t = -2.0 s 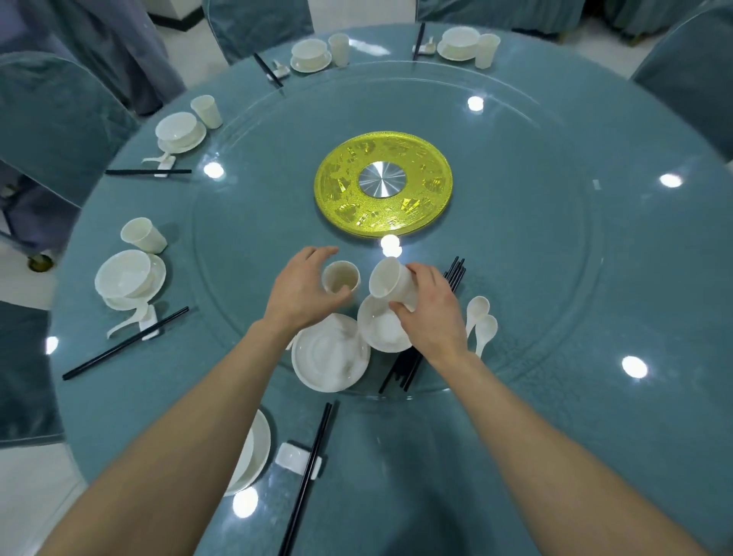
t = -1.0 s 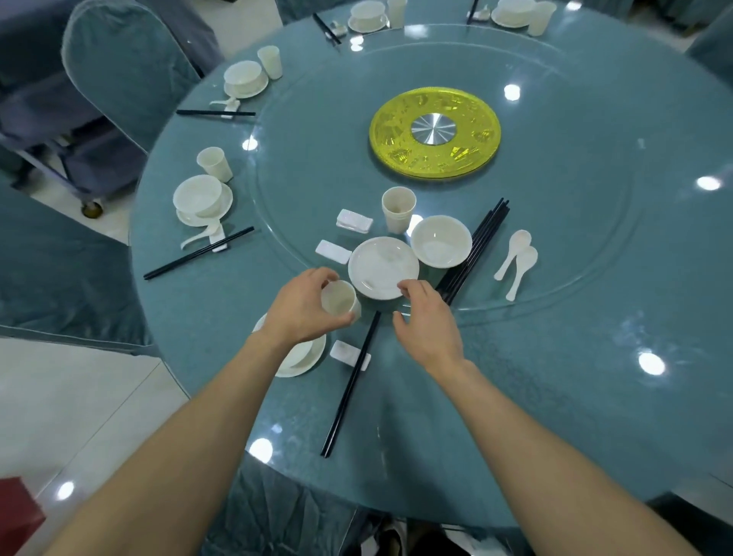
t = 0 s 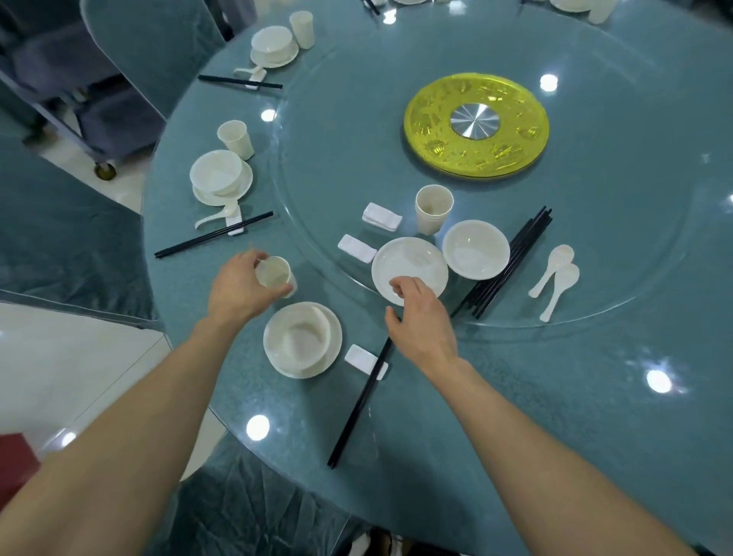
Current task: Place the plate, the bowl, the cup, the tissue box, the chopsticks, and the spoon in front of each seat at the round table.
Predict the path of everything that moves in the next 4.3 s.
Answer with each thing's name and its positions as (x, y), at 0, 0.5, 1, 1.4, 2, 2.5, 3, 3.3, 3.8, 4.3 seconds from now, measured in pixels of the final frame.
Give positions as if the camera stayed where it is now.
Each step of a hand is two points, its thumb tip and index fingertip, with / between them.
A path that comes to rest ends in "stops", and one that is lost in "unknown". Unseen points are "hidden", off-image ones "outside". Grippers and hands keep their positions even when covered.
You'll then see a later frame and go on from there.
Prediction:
white ceramic spoon: (560, 289) (560, 289) (560, 289) (560, 289) (529, 275) (385, 302) (358, 337) (363, 349) (354, 355) (355, 354)
left hand: (297, 287)/(269, 261) (299, 292)/(270, 259) (391, 255)/(372, 228) (425, 271)/(412, 250) (440, 287)/(438, 289) (400, 322)/(391, 323) (345, 358)/(339, 367) (344, 365)/(341, 374) (334, 377)/(336, 380) (342, 372)/(335, 375)
right hand: (394, 309)/(395, 285) (400, 307)/(401, 283) (487, 309)/(492, 289) (544, 310)/(556, 320) (520, 316)/(523, 320) (397, 349)/(406, 352) (400, 376)/(408, 364) (412, 377)/(418, 365) (419, 381)/(423, 369) (422, 381)/(427, 368)

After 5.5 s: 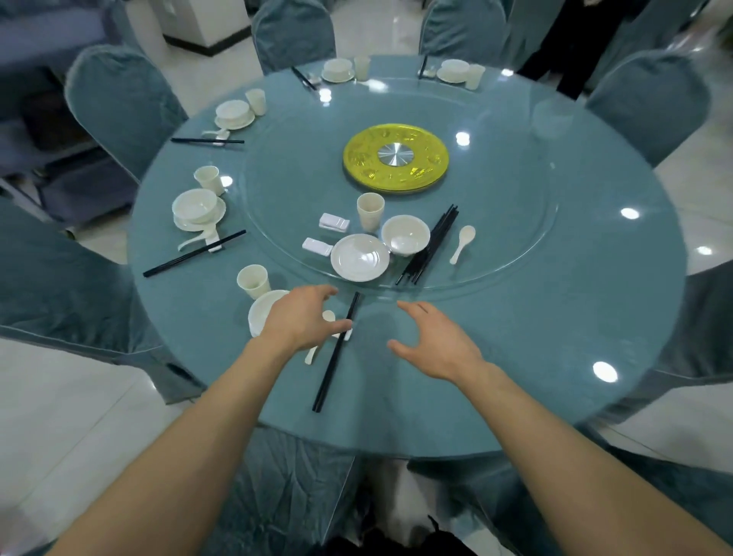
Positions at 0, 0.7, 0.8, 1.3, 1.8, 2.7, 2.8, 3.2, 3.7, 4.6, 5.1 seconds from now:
left hand: (353, 321)/(334, 288) (452, 382)/(415, 330) (474, 411)/(433, 355) (545, 459)/(495, 389) (601, 437)/(549, 373) (679, 382)/(621, 342) (673, 364)/(616, 329) (646, 307)/(593, 297) (598, 296)/(549, 299) (521, 306)/(467, 290) (522, 308)/(467, 289)
right hand: (391, 339)/(402, 297) (520, 404)/(522, 344) (546, 430)/(543, 362) (631, 482)/(625, 395) (678, 441)/(668, 362) (726, 366)/(696, 305) (719, 352)/(687, 292) (686, 295)/(649, 255) (631, 279)/(592, 246) (506, 265)/(487, 234) (489, 268)/(475, 232)

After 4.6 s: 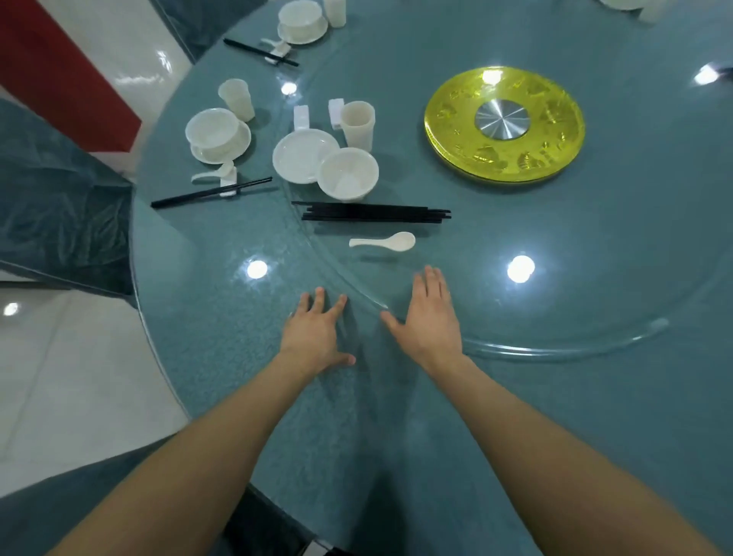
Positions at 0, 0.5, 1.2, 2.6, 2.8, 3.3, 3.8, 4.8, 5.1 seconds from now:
small white plate: (305, 156) (305, 156) (305, 156) (305, 156) (305, 156) (305, 156) (396, 276) (364, 287) (326, 321)
left hand: (358, 359)/(342, 286) (356, 361)/(342, 286) (356, 357)/(342, 282) (357, 358)/(345, 284) (358, 357)/(345, 284) (349, 316)/(341, 294) (387, 292)/(370, 292) (343, 306)/(326, 307) (300, 341)/(284, 344)
right hand: (384, 309)/(424, 271) (377, 295)/(429, 260) (405, 310)/(448, 267) (442, 347)/(455, 316) (463, 355)/(472, 325) (489, 363)/(492, 340) (493, 361)/(496, 344) (507, 351)/(504, 338) (383, 366)/(388, 339)

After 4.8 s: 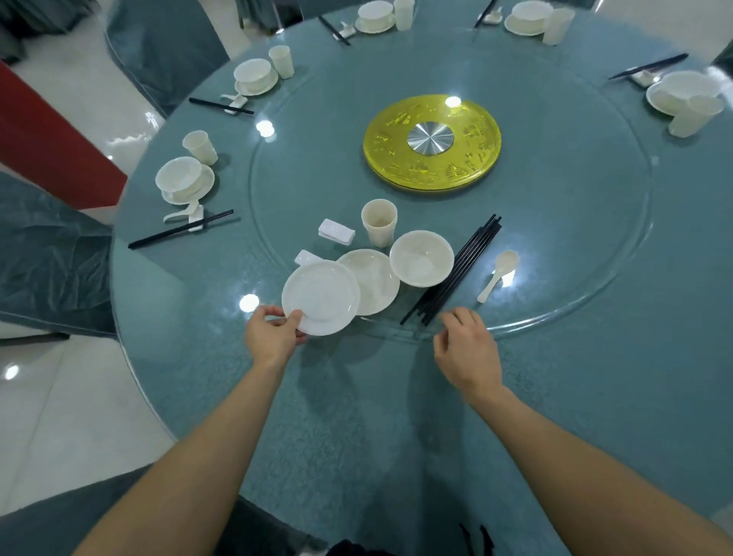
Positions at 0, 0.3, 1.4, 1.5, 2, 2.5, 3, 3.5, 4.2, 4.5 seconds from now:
small white plate: (321, 297) (284, 333) (243, 360) stops
white bowl: (421, 258) (421, 258) (421, 258) (421, 258) (421, 258) (419, 261) (420, 258) (416, 251) (256, 331) (249, 354)
left hand: (298, 315)/(284, 317) (264, 352)/(249, 356) (262, 385)/(221, 344) (269, 360)/(231, 330) (359, 268)/(348, 268) (403, 262)/(384, 257) (396, 259)/(389, 259) (393, 252)/(390, 248) (227, 335)/(222, 327) (218, 356)/(212, 348)
right hand: (445, 336)/(443, 326) (335, 362)/(341, 339) (288, 381)/(303, 330) (316, 360)/(321, 329) (432, 268)/(437, 272) (440, 260)/(460, 258) (451, 253)/(456, 265) (447, 245)/(453, 246) (286, 323)/(291, 324) (277, 344)/(280, 341)

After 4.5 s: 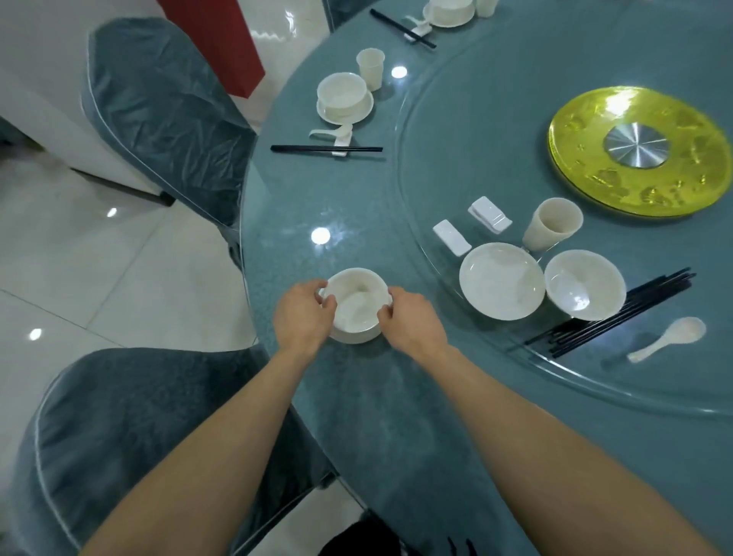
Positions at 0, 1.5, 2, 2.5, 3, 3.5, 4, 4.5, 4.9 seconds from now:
white rectangular chopstick rest: (451, 237) (412, 321) (411, 345) stops
pair of black chopsticks: hidden hidden hidden (630, 326) (627, 326) (622, 339) (573, 360) (533, 379) (429, 370)
left hand: (329, 292)/(324, 280) (368, 281)/(362, 267) (387, 299)/(385, 285) (521, 340)/(522, 335) (561, 355)/(549, 347) (542, 375)/(522, 370) (509, 406)/(484, 396) (462, 426)/(440, 416) (376, 439)/(350, 432)
right hand: (389, 305)/(389, 303) (417, 332)/(429, 328) (418, 353)/(437, 344) (538, 384)/(547, 384) (578, 415)/(580, 419) (593, 392)/(581, 392) (560, 367)/(544, 377) (517, 378)/(510, 387) (414, 373)/(416, 387)

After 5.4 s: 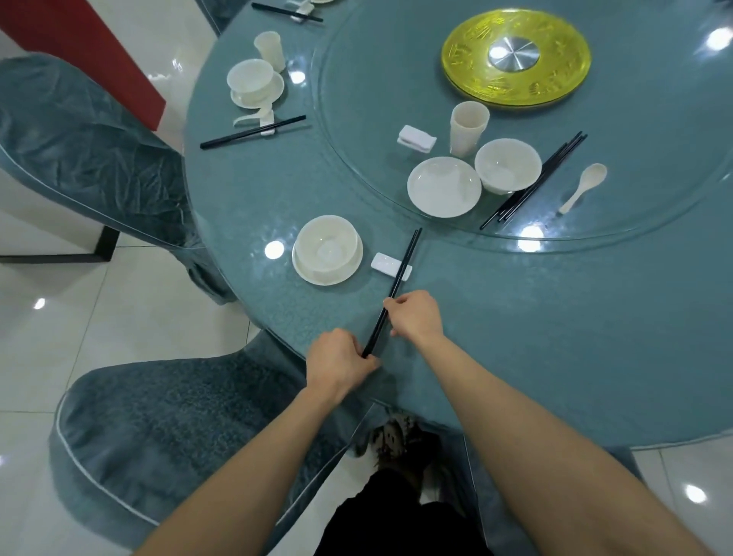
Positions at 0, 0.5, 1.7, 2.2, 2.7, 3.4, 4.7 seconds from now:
white cup: (468, 122) (468, 122) (472, 119) (466, 98) (490, 71) (468, 121) (474, 107)
white cup: hidden hidden (470, 133) (478, 114) (496, 117) (522, 126) (351, 159)
left hand: (374, 364)/(351, 372) (370, 363)/(352, 371) (473, 141)/(476, 91) (479, 114)/(472, 87) (501, 79)/(495, 59) (480, 142)/(473, 97) (361, 172)/(344, 145)
right hand: (390, 302)/(392, 323) (411, 308)/(412, 326) (522, 162)/(514, 172) (491, 132)/(511, 116) (485, 138)/(503, 104) (508, 146)/(532, 110) (433, 190)/(433, 162)

